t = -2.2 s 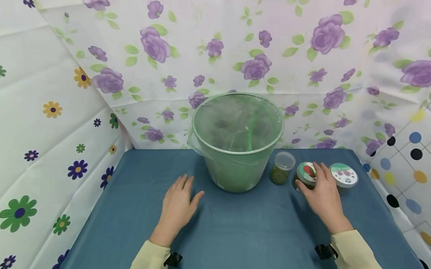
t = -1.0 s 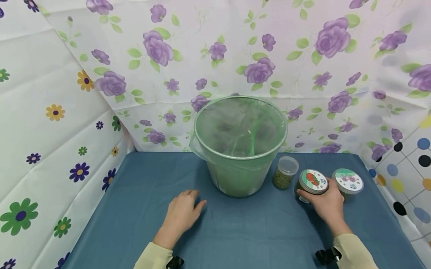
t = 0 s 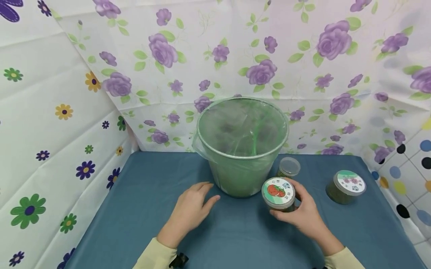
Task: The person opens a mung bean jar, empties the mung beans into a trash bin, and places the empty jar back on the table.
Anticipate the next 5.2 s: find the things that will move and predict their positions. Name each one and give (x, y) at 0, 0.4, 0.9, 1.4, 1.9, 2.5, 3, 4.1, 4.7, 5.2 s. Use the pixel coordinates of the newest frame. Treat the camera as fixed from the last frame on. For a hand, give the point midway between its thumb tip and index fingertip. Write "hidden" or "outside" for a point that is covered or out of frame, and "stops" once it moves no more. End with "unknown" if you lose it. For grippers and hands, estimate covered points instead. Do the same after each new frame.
clear mung bean jar: (280, 199) (265, 202) (259, 204) stops
jar lid with red fruit label: (278, 191) (259, 195) (249, 198) (249, 199) (246, 201) (246, 200) (247, 197) (247, 200) stops
left hand: (214, 189) (234, 191) (252, 195) (252, 195) (251, 197) (251, 196) (250, 193) (249, 195) (250, 195) (250, 201)
right hand: (273, 192) (258, 197) (249, 200) stops

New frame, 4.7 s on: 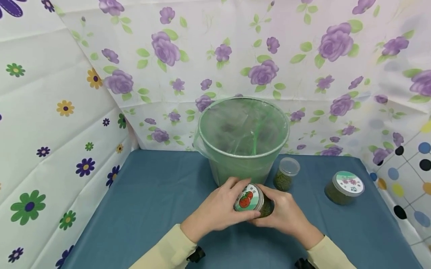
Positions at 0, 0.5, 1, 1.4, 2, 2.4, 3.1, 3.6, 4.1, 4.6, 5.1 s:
left hand: (251, 194) (251, 201) (252, 197) (251, 197) (251, 196) (250, 198) (253, 199) (252, 196) (253, 204) (251, 196) (251, 204)

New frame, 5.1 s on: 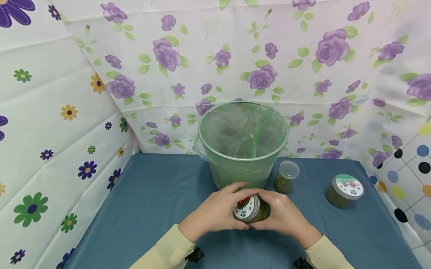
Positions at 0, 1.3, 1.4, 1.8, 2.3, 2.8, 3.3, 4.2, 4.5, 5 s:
clear mung bean jar: (257, 208) (257, 209) (257, 209) (257, 209) (257, 206) (257, 204) (261, 202) (262, 200) stops
jar lid with red fruit label: (245, 205) (246, 206) (245, 206) (244, 205) (238, 206) (223, 205) (193, 190) (181, 186) (181, 187) (180, 191)
left hand: (251, 206) (250, 209) (250, 209) (250, 206) (240, 207) (224, 200) (194, 186) (182, 179) (180, 182) (179, 189)
right hand: (246, 205) (245, 206) (245, 205) (246, 206) (248, 205) (251, 202) (255, 200) (257, 198) stops

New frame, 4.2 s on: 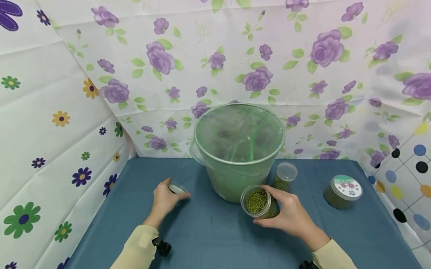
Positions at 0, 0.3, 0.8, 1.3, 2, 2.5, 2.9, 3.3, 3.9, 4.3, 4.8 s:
clear mung bean jar: (260, 203) (261, 203) (262, 202) (266, 200) (283, 185) (296, 166) (303, 148) (310, 128) (311, 120) (308, 116) (300, 114)
jar lid with red fruit label: (177, 191) (177, 192) (177, 196) (177, 197) (175, 199) stops
left hand: (179, 183) (177, 185) (176, 193) (177, 197) (172, 182) (173, 143) (188, 127) (195, 129) (189, 133) (194, 133) (195, 133)
right hand: (255, 201) (255, 200) (257, 200) (261, 198) (278, 185) (290, 167) (297, 149) (302, 131) (303, 125) (299, 119) (293, 115)

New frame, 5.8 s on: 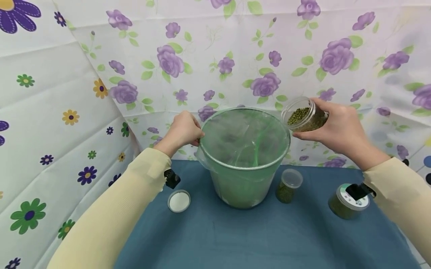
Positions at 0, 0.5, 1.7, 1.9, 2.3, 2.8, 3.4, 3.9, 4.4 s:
clear mung bean jar: (304, 117) (302, 117) (298, 112) (298, 112) (296, 113) (294, 112) stops

